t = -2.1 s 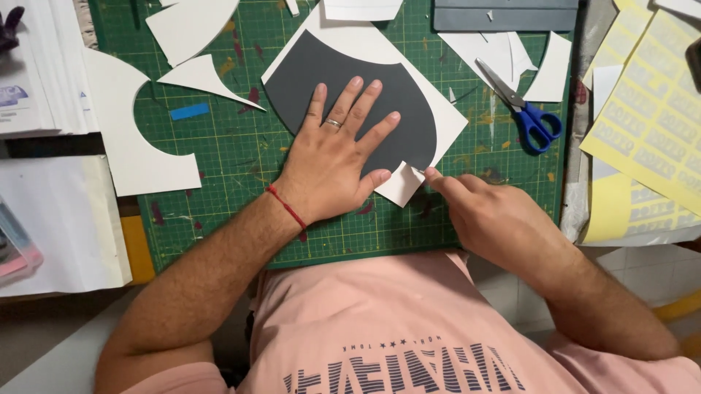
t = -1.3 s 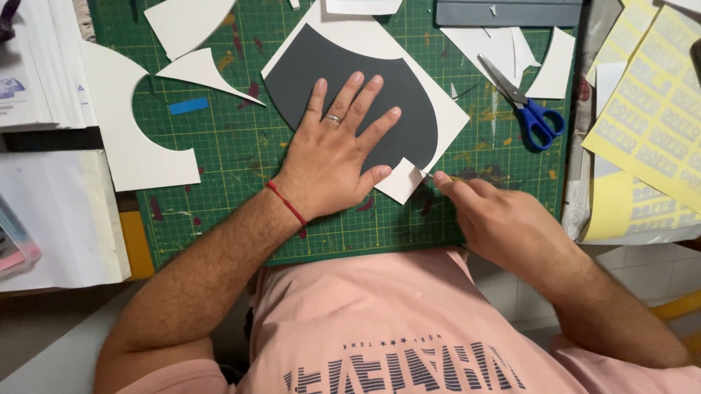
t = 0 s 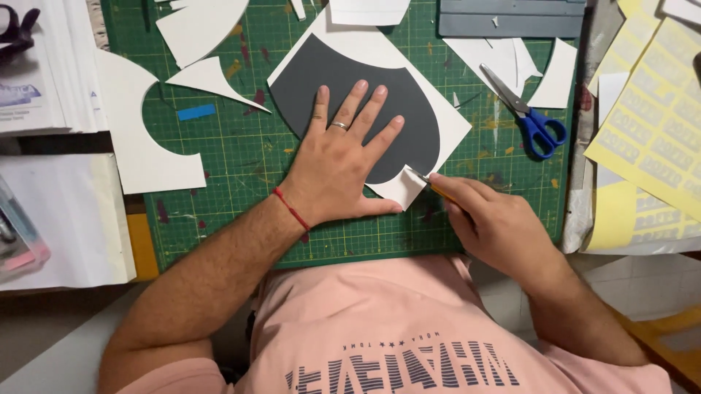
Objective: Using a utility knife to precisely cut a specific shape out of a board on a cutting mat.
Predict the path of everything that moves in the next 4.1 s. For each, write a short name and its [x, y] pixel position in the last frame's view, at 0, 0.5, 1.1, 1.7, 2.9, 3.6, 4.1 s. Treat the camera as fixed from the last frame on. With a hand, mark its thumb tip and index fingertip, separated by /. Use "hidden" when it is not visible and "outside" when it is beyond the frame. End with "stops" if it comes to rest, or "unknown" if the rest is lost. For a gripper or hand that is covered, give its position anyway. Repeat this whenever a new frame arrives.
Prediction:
white board with dark gray shape: [365, 107] [365, 107] [365, 107] [365, 107] [357, 125] [339, 145] [364, 99]
yellow utility knife: [438, 188] [434, 180] [430, 176] [452, 193] [475, 162] [474, 186] [493, 177]
small white four-sided offcut: hidden hidden hidden hidden [389, 213] [372, 219] [360, 223]
left hand: [400, 212]/[402, 120] [400, 212]/[401, 118] [398, 209]/[401, 118] [401, 221]/[400, 116] [393, 251]/[354, 240] [382, 225]/[385, 207] [358, 230]/[359, 211]
right hand: [451, 206]/[433, 178] [450, 202]/[431, 175] [463, 202]/[425, 170] [486, 221]/[450, 186] [449, 161]/[467, 128] [452, 189]/[461, 162] [460, 184]/[480, 164]

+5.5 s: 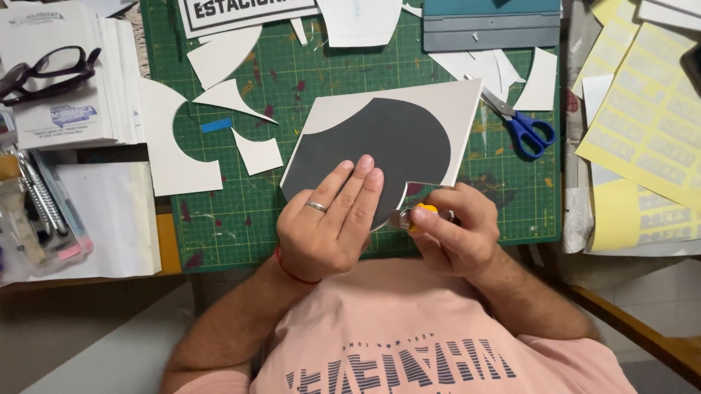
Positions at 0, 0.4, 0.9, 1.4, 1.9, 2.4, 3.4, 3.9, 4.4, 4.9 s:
white board with dark gray shape: [378, 148] [377, 151] [375, 150] [378, 154] [377, 155] [368, 143] [388, 168] [423, 146] [360, 145] [355, 142]
yellow utility knife: [417, 217] [417, 216] [416, 216] [422, 214] [424, 216] [456, 215] [504, 206] [534, 198] [466, 175] [459, 149]
small white four-sided offcut: [257, 153] [257, 153] [257, 153] [257, 153] [257, 153] [257, 153] [257, 153] [258, 141] [242, 134] [227, 127]
pointed triangular white scrap: [226, 96] [226, 96] [226, 96] [226, 96] [226, 96] [226, 96] [226, 96] [220, 94] [191, 106] [196, 103]
left hand: [366, 211]/[383, 173] [363, 216]/[382, 176] [359, 217]/[380, 177] [361, 220]/[380, 182] [358, 220]/[381, 185] [357, 218]/[370, 178] [399, 231]/[420, 211] [271, 151]/[263, 107] [310, 138]/[287, 89] [381, 157]/[352, 84]
right hand: [417, 224]/[410, 213] [417, 223]/[405, 212] [417, 220]/[402, 217] [417, 220]/[414, 208] [426, 225]/[420, 204] [456, 231]/[449, 194] [485, 180]/[488, 165] [511, 177]/[513, 160] [436, 177]/[463, 161] [451, 161]/[456, 113]

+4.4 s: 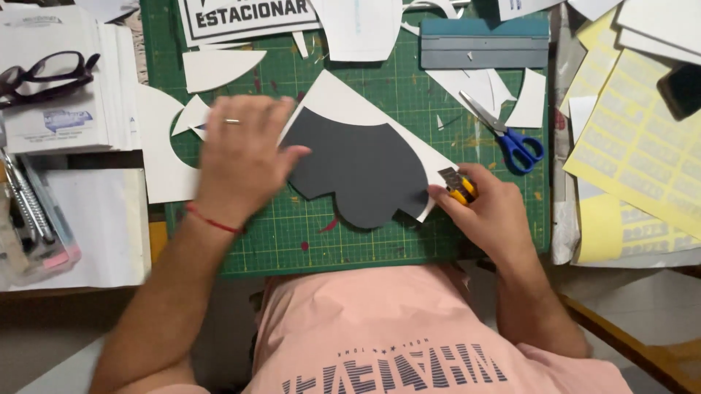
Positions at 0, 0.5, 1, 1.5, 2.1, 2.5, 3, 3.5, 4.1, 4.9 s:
white board with dark gray shape: [358, 156] [354, 153] [347, 155] stops
yellow utility knife: [461, 188] [456, 163] [402, 133] [397, 134] [396, 134] [393, 132] [386, 127] [386, 128] [389, 131] [392, 132]
small white four-sided offcut: [242, 143] [226, 136] stops
left hand: [310, 149]/[288, 100] [379, 169]/[352, 98] [374, 177]/[348, 102] [374, 176]/[342, 105] [375, 176]/[343, 105] [375, 176]/[342, 106] [376, 176]/[349, 85] stops
right hand: [432, 189]/[457, 174] [447, 175]/[453, 129] [408, 152]/[390, 121] [415, 148]/[391, 126] [413, 146]/[390, 127] [410, 146]/[388, 128] [410, 144]/[388, 131] [410, 149]/[388, 130] [415, 152]/[389, 132] [421, 155]/[392, 132]

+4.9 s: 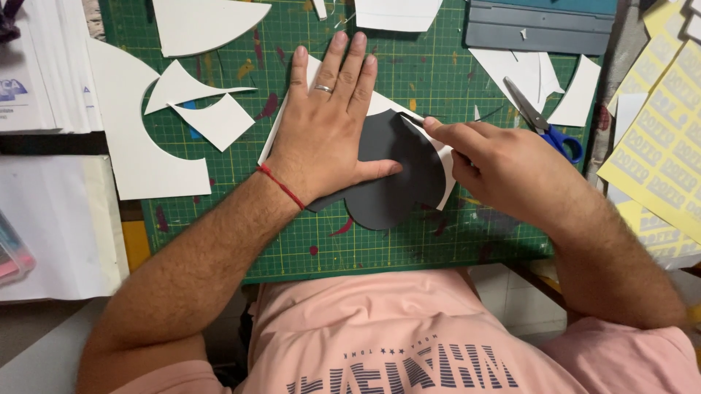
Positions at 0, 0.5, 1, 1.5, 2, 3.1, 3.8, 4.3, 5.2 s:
yellow utility knife: [426, 126] [427, 128] [429, 130] [432, 132] [433, 134] [438, 138] [441, 141] [443, 142] [445, 146]
right hand: [458, 156]/[428, 127] [460, 156]/[430, 127] [463, 160]/[432, 130] [463, 163]/[434, 132] [467, 165]/[437, 135] [472, 170]/[440, 138] [473, 173]/[445, 141] [473, 176]/[446, 141] [474, 179]/[449, 147]

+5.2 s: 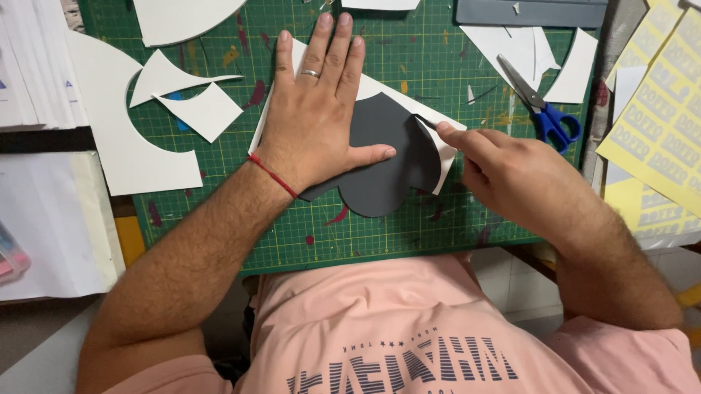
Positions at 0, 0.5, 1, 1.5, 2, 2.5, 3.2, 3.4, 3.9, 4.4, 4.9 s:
yellow utility knife: [438, 129] [440, 131] [441, 133] [442, 134] [443, 136] [446, 139] [447, 142] [447, 142] [450, 145] stops
right hand: [469, 162]/[442, 130] [470, 166]/[446, 130] [469, 169]/[445, 131] [470, 170]/[447, 132] [472, 172]/[448, 135] [474, 175]/[450, 138] [475, 176]/[452, 141] [476, 177]/[452, 142] [476, 181]/[453, 143] [475, 184]/[454, 145] [476, 188]/[455, 147]

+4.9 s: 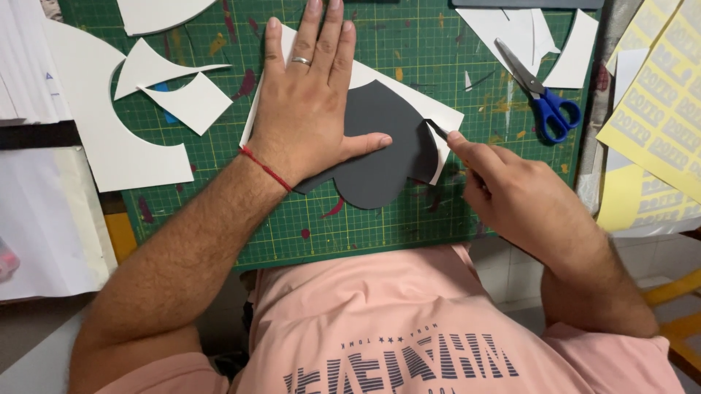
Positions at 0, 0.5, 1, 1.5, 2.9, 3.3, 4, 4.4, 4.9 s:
white board with dark gray shape: [353, 125] [359, 154] stops
left hand: [393, 140]/[351, 21] [402, 162]/[338, 95] [415, 187]/[403, 86] stops
right hand: [475, 177]/[453, 136] [483, 155]/[452, 126] [482, 159]/[449, 129] [484, 162]/[449, 129] [486, 169]/[456, 136] [487, 171]/[457, 137] [488, 172]/[461, 142] [489, 176]/[464, 143] [490, 178]/[465, 147]

